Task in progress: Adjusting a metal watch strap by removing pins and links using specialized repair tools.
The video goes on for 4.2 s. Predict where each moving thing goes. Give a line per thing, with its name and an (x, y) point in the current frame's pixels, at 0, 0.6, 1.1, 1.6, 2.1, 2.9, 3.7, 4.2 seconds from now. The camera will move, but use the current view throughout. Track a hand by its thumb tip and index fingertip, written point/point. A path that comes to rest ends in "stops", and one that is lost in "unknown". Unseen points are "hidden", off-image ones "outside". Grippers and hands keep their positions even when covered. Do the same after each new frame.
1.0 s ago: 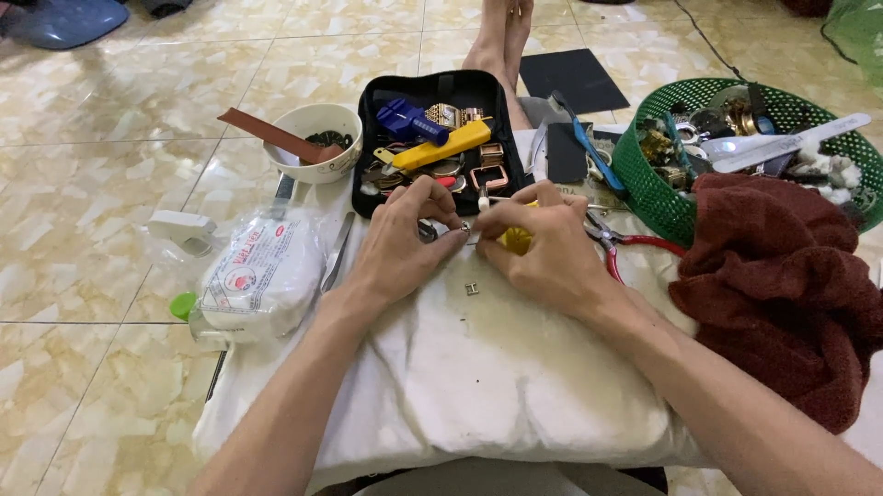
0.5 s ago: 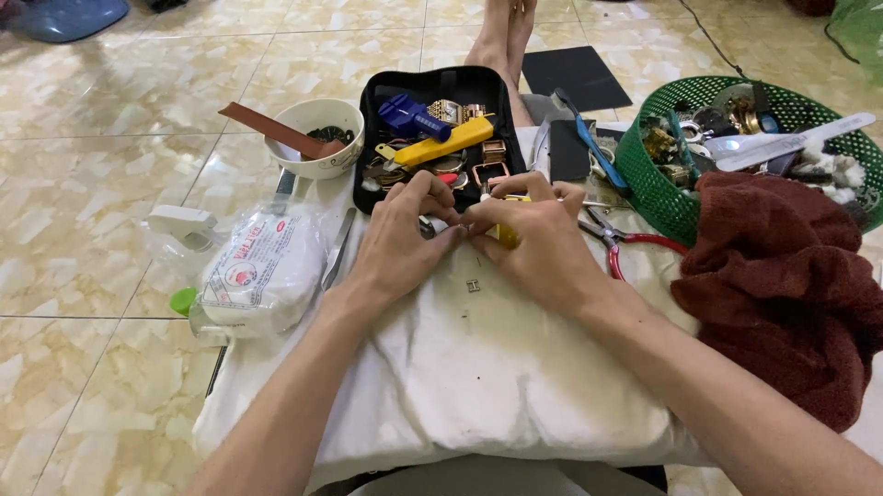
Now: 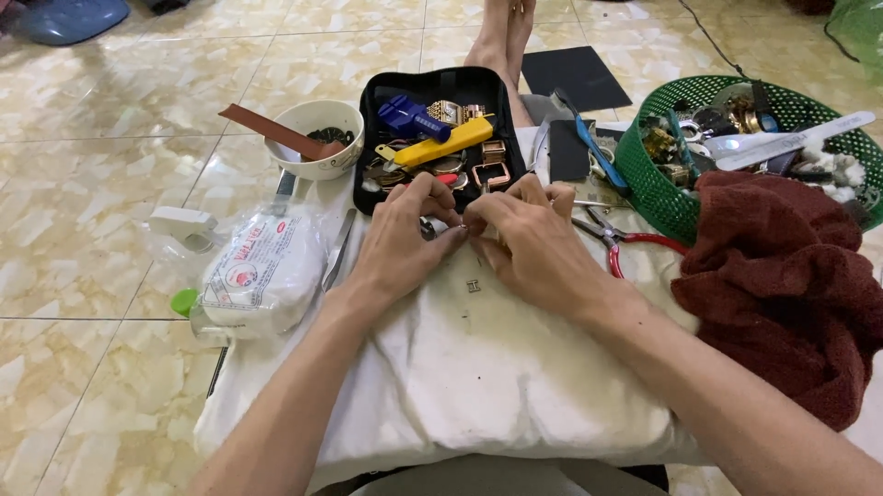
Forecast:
left hand: (463, 236)/(450, 206) (463, 235)/(452, 207) (465, 234)/(452, 207) (464, 233)/(453, 207) (476, 236)/(465, 211) stops
right hand: (480, 241)/(473, 232) (476, 233)/(471, 230) (489, 231)/(477, 227) (490, 233)/(472, 237) (480, 216)/(472, 218) (478, 221)/(470, 209) (471, 224)/(465, 211) (469, 225)/(463, 210)

